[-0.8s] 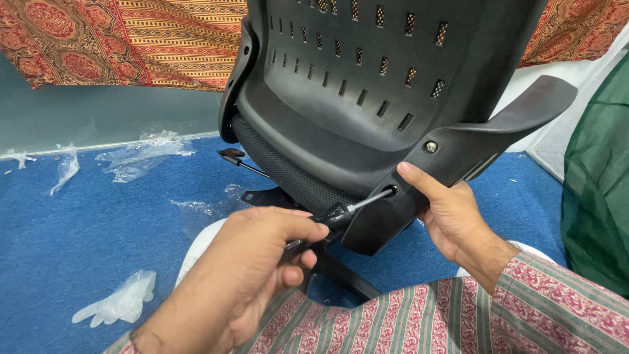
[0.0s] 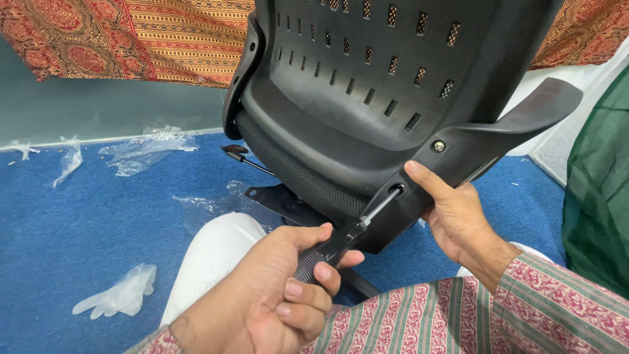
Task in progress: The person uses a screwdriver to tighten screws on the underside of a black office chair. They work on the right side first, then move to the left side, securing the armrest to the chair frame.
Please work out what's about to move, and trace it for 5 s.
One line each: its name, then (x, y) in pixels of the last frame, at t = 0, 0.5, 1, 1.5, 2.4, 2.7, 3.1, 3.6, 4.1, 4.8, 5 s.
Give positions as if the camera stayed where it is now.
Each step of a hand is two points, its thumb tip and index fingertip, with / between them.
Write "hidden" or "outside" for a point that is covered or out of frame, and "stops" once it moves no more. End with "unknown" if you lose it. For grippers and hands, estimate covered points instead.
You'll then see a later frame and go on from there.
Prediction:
black-handled screwdriver: (342, 239) (336, 218) (347, 202) (337, 215) (330, 221) (337, 217) (345, 191) (347, 207) (347, 207) (333, 207) (336, 199)
left hand: (327, 230)/(348, 260) (319, 227)/(313, 228) (328, 185)/(315, 212) (322, 225)/(314, 224) (302, 208)/(304, 228) (324, 228)/(324, 240) (339, 192)/(322, 184) (334, 200)/(327, 223) (340, 226)/(335, 212) (324, 229)/(313, 203) (327, 217)/(315, 194)

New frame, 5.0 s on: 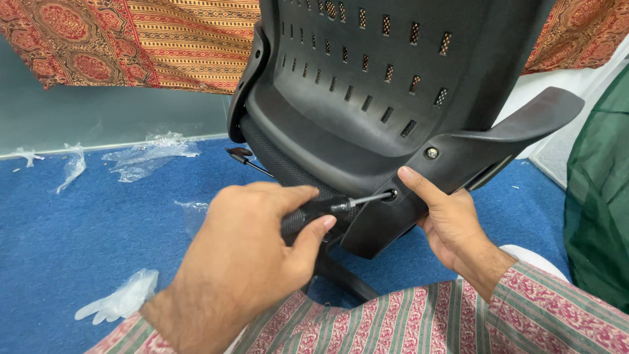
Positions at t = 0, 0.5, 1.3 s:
black-handled screwdriver: (332, 207) (328, 227) (339, 232)
left hand: (323, 225)/(312, 203) (309, 225)/(305, 247) (317, 240)/(308, 264)

